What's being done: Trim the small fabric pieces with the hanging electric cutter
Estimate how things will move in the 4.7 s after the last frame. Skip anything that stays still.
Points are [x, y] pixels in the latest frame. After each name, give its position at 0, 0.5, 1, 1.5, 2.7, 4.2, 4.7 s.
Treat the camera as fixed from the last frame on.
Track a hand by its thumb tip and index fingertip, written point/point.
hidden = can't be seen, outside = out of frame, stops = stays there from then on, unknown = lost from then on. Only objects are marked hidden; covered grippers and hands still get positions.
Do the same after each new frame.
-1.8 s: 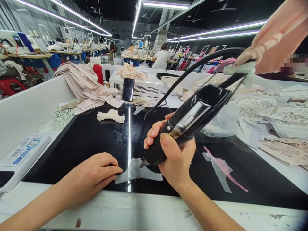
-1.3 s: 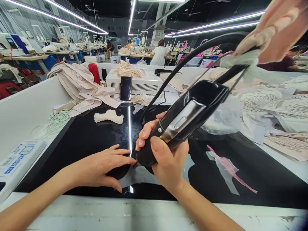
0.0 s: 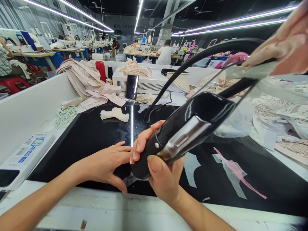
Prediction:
black electric cutter: [182, 135] [184, 128] [205, 116] [194, 118] [197, 131] [241, 131] [235, 131]
sheer grey fabric piece: [131, 179] [136, 175] [135, 161] [138, 167] [137, 171] [146, 162] [142, 175]
left hand: [129, 195]/[145, 162] [130, 192]/[138, 168] [123, 147]/[128, 146] [143, 179]/[147, 160] [135, 183]/[147, 160] [133, 186]/[142, 172] [140, 178]/[150, 172]
right hand: [148, 154]/[152, 139] [154, 150]/[161, 132] [166, 130]/[182, 117] [161, 129]/[177, 124] [162, 142]/[177, 135] [198, 137]/[206, 129] [188, 142]/[200, 131]

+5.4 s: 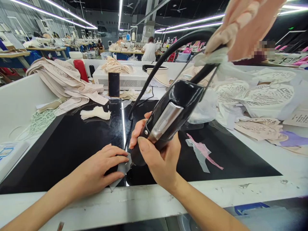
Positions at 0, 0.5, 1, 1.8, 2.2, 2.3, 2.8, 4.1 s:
black electric cutter: [167, 121] [171, 115] [166, 122] [190, 110] [183, 111] [181, 111] [189, 109] [187, 99]
sheer grey fabric piece: [123, 167] [126, 163] [125, 166] [126, 163] [127, 164] [127, 164] [129, 162] [124, 163]
left hand: [122, 172]/[131, 162] [119, 174]/[131, 162] [120, 177]/[131, 162] [126, 170]/[134, 158] [128, 170]/[137, 156] [128, 170]/[137, 156] [127, 169]/[138, 156] [120, 151]/[121, 153]
right hand: [134, 135]/[149, 123] [140, 127]/[152, 117] [135, 136]/[149, 124] [157, 119]/[168, 112] [151, 122]/[165, 117] [150, 123]/[164, 118] [161, 116]/[172, 111] [129, 145]/[121, 144]

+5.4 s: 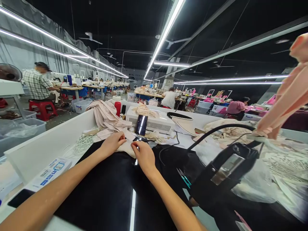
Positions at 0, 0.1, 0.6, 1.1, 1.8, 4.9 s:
sheer grey fabric piece: [128, 138] [129, 139] [125, 147] hidden hidden hidden
pink and grey fabric scraps: [243, 223] [243, 223] [243, 223] [243, 223] [243, 223] outside
left hand: [128, 141]/[126, 139] [128, 142]/[126, 139] [125, 146]/[123, 146] [139, 172]/[137, 170] outside unknown
right hand: [133, 145]/[131, 147] [132, 145]/[131, 147] [125, 159]/[126, 157] outside outside outside

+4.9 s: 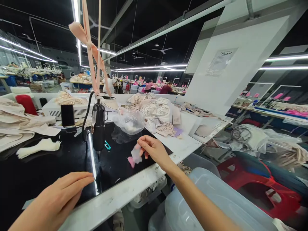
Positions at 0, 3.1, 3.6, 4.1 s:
right hand: [138, 139]/[139, 143] outside outside outside

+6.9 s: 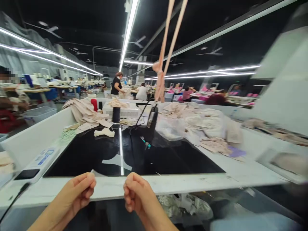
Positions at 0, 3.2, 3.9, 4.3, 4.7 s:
sheer grey fabric piece: [117, 162] [122, 162] [121, 145] [121, 145] [121, 148]
translucent mesh fabric piece: [99, 175] [132, 163] [122, 160] stops
left hand: [95, 174]/[90, 188] [116, 181]/[121, 172] [122, 156]/[119, 163] [117, 157]/[116, 160] [115, 160]/[116, 166]
right hand: [123, 179]/[128, 187] [132, 153]/[132, 162] [126, 151]/[125, 154] [127, 158]/[124, 160] [128, 156]/[123, 159]

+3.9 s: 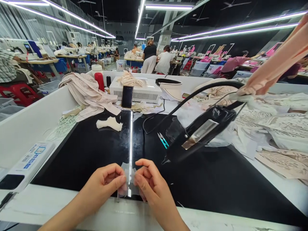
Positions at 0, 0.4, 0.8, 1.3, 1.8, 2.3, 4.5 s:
black electric cutter: [201, 133] [201, 133] [201, 133] [201, 133] [201, 133] [201, 133] [184, 131]
sheer grey fabric piece: [127, 171] [127, 171] [127, 172] [127, 171] [129, 171] [129, 170] [133, 175]
translucent mesh fabric piece: [128, 183] [126, 173] [127, 173] [126, 172] [127, 172] [127, 173] [137, 176]
left hand: [128, 176]/[124, 184] [122, 169]/[121, 171] [120, 169]/[121, 176] [121, 171]/[123, 169] [121, 172]/[124, 170] [119, 172]/[124, 168] [139, 186]/[135, 174]
right hand: [136, 171]/[133, 168] [137, 175]/[132, 178] [139, 173]/[131, 171] [137, 173]/[131, 171] [140, 173]/[133, 171] [139, 174]/[130, 168] [155, 138]/[168, 118]

